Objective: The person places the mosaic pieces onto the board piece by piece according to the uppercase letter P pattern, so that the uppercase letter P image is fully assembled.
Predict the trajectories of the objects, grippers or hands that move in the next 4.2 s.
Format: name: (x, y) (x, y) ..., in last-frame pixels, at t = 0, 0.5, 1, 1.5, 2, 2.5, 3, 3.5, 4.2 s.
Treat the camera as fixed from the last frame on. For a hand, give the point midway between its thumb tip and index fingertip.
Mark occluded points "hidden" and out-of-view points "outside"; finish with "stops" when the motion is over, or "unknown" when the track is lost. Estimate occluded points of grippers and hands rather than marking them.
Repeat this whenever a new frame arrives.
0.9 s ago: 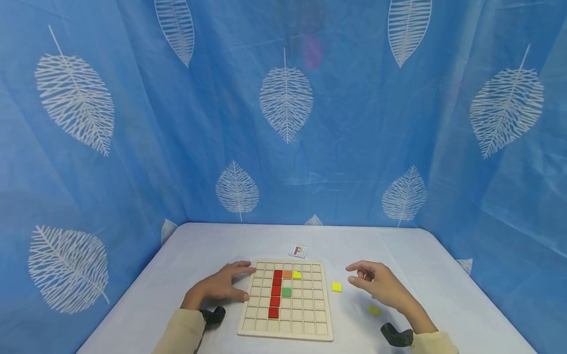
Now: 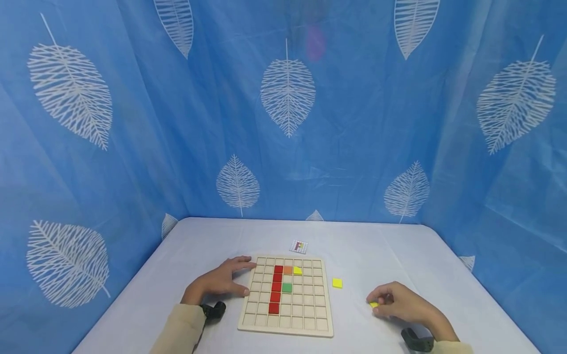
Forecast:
yellow quarter-circle mosaic piece: (374, 305) (375, 304) (374, 303) (375, 302) (376, 304) (363, 293) (340, 280) (340, 287) (340, 297)
right hand: (373, 310) (375, 309) (374, 308) (374, 309) (377, 310) (366, 296) (344, 283) (343, 300) (345, 302)

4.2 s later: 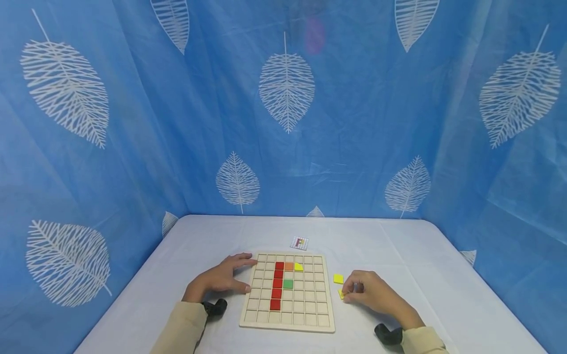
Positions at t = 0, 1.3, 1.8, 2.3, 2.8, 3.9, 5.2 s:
yellow quarter-circle mosaic piece: (341, 294) (343, 294) (338, 286) (316, 266) (299, 270) (298, 283) (298, 285)
right hand: (346, 299) (343, 298) (339, 289) (316, 270) (298, 272) (298, 287) (303, 273)

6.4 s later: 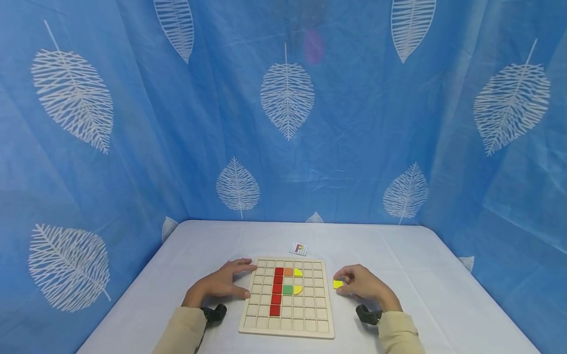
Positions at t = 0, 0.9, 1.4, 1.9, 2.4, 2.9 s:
yellow square mosaic piece: (338, 284) (336, 279) (326, 269) (308, 266) (301, 274) (298, 280)
right hand: (337, 287) (336, 282) (326, 272) (307, 270) (300, 278) (298, 283)

